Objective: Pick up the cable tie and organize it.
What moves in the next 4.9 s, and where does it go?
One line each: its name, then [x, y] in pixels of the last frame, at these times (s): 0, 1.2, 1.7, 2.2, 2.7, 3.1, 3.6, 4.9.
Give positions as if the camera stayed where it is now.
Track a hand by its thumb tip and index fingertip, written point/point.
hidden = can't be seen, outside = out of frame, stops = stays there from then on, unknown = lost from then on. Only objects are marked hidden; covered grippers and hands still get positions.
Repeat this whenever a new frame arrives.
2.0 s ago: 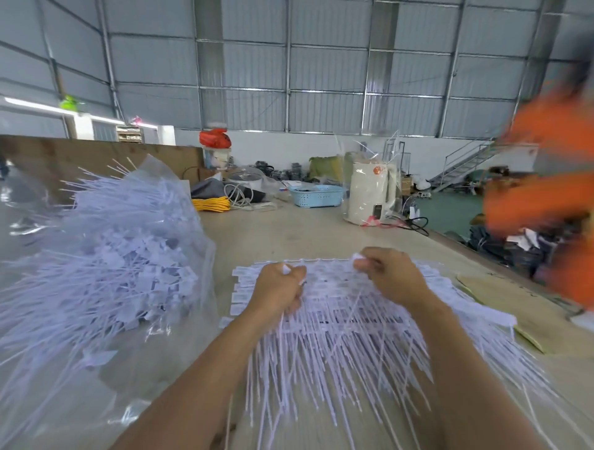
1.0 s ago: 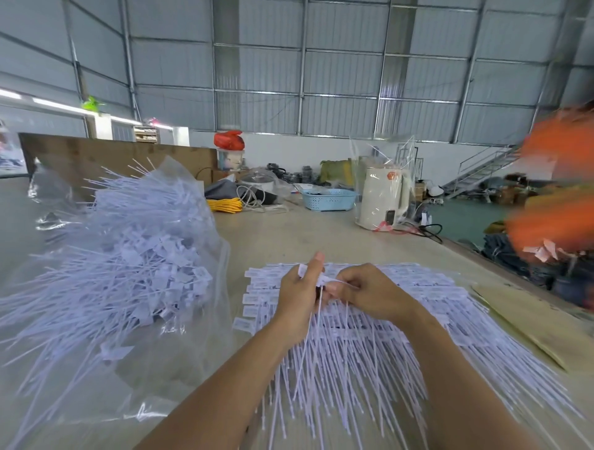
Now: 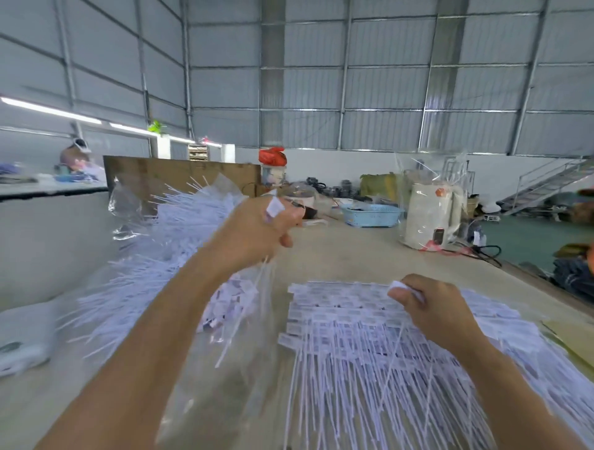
strip of white cable ties: [413, 293] [381, 300] [391, 305] [378, 298] [369, 307] [412, 295] [398, 293] [372, 302]
bunch of white cable ties: hidden hidden [342, 321] [355, 328] [346, 312] [352, 330] [197, 273] hidden
left hand: [299, 204]/[299, 223] [360, 274]/[357, 293] [361, 294]/[355, 311] [362, 263]/[390, 303] [364, 281]/[363, 301] [386, 305]/[375, 309] [220, 256]/[205, 253] [360, 280]/[361, 306]
right hand: [390, 286]/[411, 304] [373, 300]/[376, 307] [386, 298]/[389, 304] [365, 302]/[372, 298] [367, 308]/[380, 322] [403, 293]/[408, 303] [387, 293]/[393, 305] [371, 301]/[376, 314]

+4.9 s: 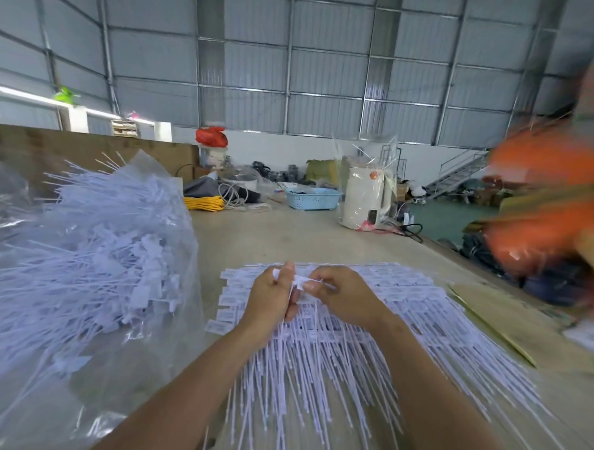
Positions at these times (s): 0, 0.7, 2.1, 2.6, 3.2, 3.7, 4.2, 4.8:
strip of white cable ties: [303, 281] [327, 251] [311, 261] [300, 268] hidden hidden hidden hidden
bunch of white cable ties: hidden [277, 293] [293, 304] [288, 290] [236, 274] [262, 278] [296, 303] [222, 197]
left hand: [291, 260]/[292, 286] [278, 256]/[289, 272] [299, 241]/[327, 274] [305, 279]/[313, 267] [242, 258]/[242, 252] [271, 272]/[274, 264] [310, 266]/[322, 283] [232, 200]/[240, 200]
right hand: [302, 280]/[306, 292] [327, 249]/[329, 263] [302, 257]/[299, 268] [301, 257]/[301, 266] [281, 384]/[279, 365] [306, 422]/[302, 403] [306, 278]/[308, 277] [329, 269]/[327, 264]

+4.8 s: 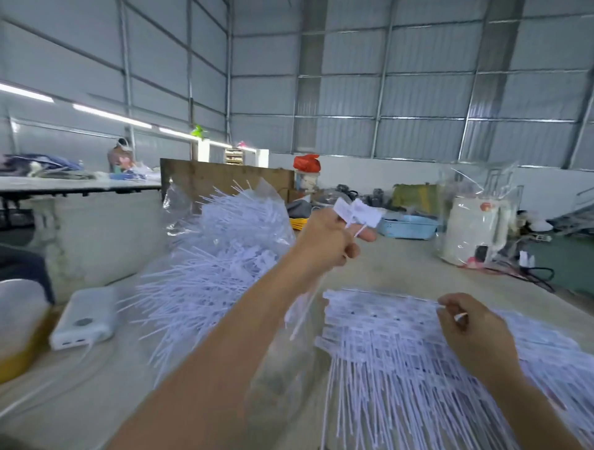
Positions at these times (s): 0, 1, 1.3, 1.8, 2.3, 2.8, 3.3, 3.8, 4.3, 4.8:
strip of white cable ties: hidden hidden hidden hidden [437, 325] [467, 330] [466, 325] [475, 333] [477, 340] [512, 337]
bunch of white cable ties: hidden hidden hidden hidden hidden hidden hidden [370, 330] [373, 314] [372, 322]
left hand: [355, 230]/[366, 231] [274, 318]/[251, 264] [273, 310]/[255, 268] [353, 290]/[362, 287] [367, 323]/[347, 312] [369, 282]/[376, 303] [374, 279]/[365, 304] [372, 262]/[403, 296] [386, 277]/[397, 301] [393, 288]/[386, 312]
right hand: [441, 307]/[439, 301] [405, 311]/[406, 318] [354, 318]/[353, 309] [421, 308]/[422, 305] [442, 316]/[425, 290] [386, 292]/[386, 300] [375, 295]/[386, 308] [390, 294]/[385, 289] [388, 299]/[407, 316] [392, 311]/[412, 327]

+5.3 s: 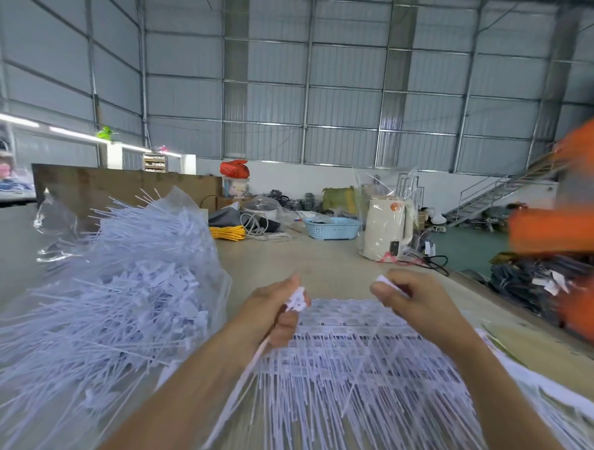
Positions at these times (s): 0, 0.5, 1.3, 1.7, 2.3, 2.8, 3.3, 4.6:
strip of white cable ties: [483, 348] [400, 335] [413, 339] [466, 349] [439, 352] [441, 351] [437, 341] [458, 324]
bunch of white cable ties: [281, 323] [305, 339] [297, 334] [293, 337] [171, 275] hidden hidden hidden
left hand: [304, 276]/[308, 304] [330, 289]/[335, 309] [316, 286]/[318, 310] [326, 287]/[307, 317] [201, 260]/[191, 273] [199, 308]/[179, 293] [338, 286]/[324, 289] [308, 290]/[302, 304]
right hand: [369, 282]/[391, 304] [314, 319]/[311, 288] [316, 310]/[331, 325] [362, 302]/[380, 322] [342, 311]/[362, 328] [342, 307]/[358, 324] [347, 297]/[351, 309] [361, 290]/[389, 308]

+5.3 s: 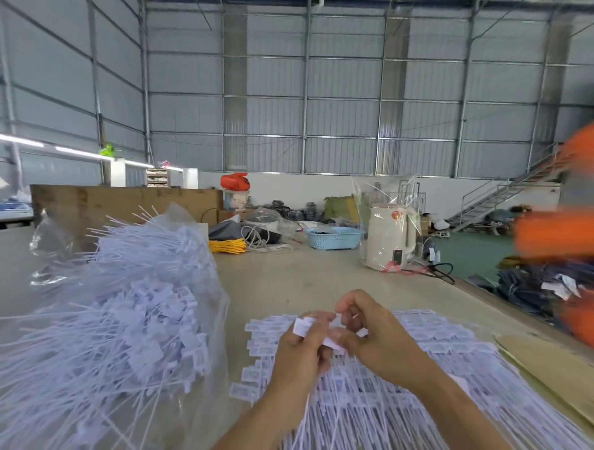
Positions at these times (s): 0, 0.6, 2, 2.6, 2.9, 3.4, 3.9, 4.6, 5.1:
strip of white cable ties: [381, 354] [372, 350] [361, 340] [401, 333] [391, 330] [384, 324] [377, 319] [351, 336] [342, 332]
bunch of white cable ties: [303, 348] [295, 347] [300, 342] [303, 319] [184, 246] hidden hidden hidden hidden
left hand: [322, 317]/[334, 326] [306, 298]/[317, 322] [323, 304]/[322, 336] [332, 264]/[329, 316] [218, 237]/[208, 247] [190, 314]/[157, 275] [380, 309]/[379, 328] [337, 312]/[348, 350] [324, 294]/[333, 339]
right hand: [330, 328]/[335, 320] [324, 331]/[327, 340] [319, 331]/[325, 328] [375, 324]/[394, 343] [368, 324]/[384, 344] [364, 318]/[381, 337] [358, 333]/[363, 302] [359, 347]/[369, 361] [335, 334]/[335, 348]

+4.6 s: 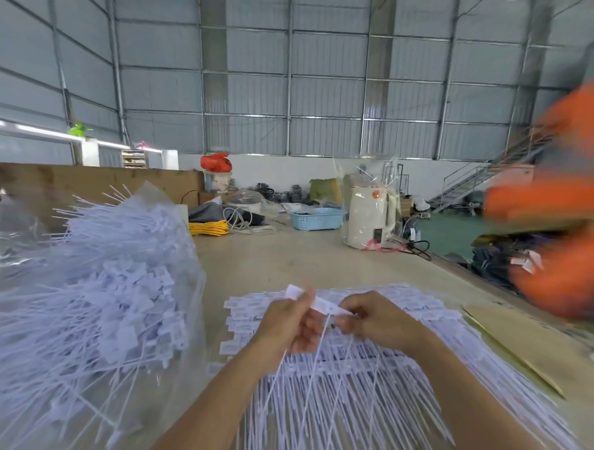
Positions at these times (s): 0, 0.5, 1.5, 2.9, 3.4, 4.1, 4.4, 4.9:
strip of white cable ties: [327, 307] [318, 304] [320, 304] [318, 308] [313, 298] [317, 293] [320, 306] [360, 286]
bunch of white cable ties: hidden hidden [299, 348] [293, 324] [152, 228] hidden hidden hidden
left hand: [313, 285]/[324, 320] [300, 268]/[308, 310] [295, 264]/[335, 316] [313, 281]/[314, 308] [174, 194]/[181, 223] [288, 238]/[271, 248] [322, 285]/[314, 317] [314, 290]/[306, 313]
right hand: [334, 318]/[344, 330] [310, 306]/[311, 319] [326, 310]/[317, 286] [313, 315]/[314, 302] [323, 305]/[334, 320] [321, 300]/[326, 313] [317, 307]/[324, 322] [348, 282]/[356, 297]

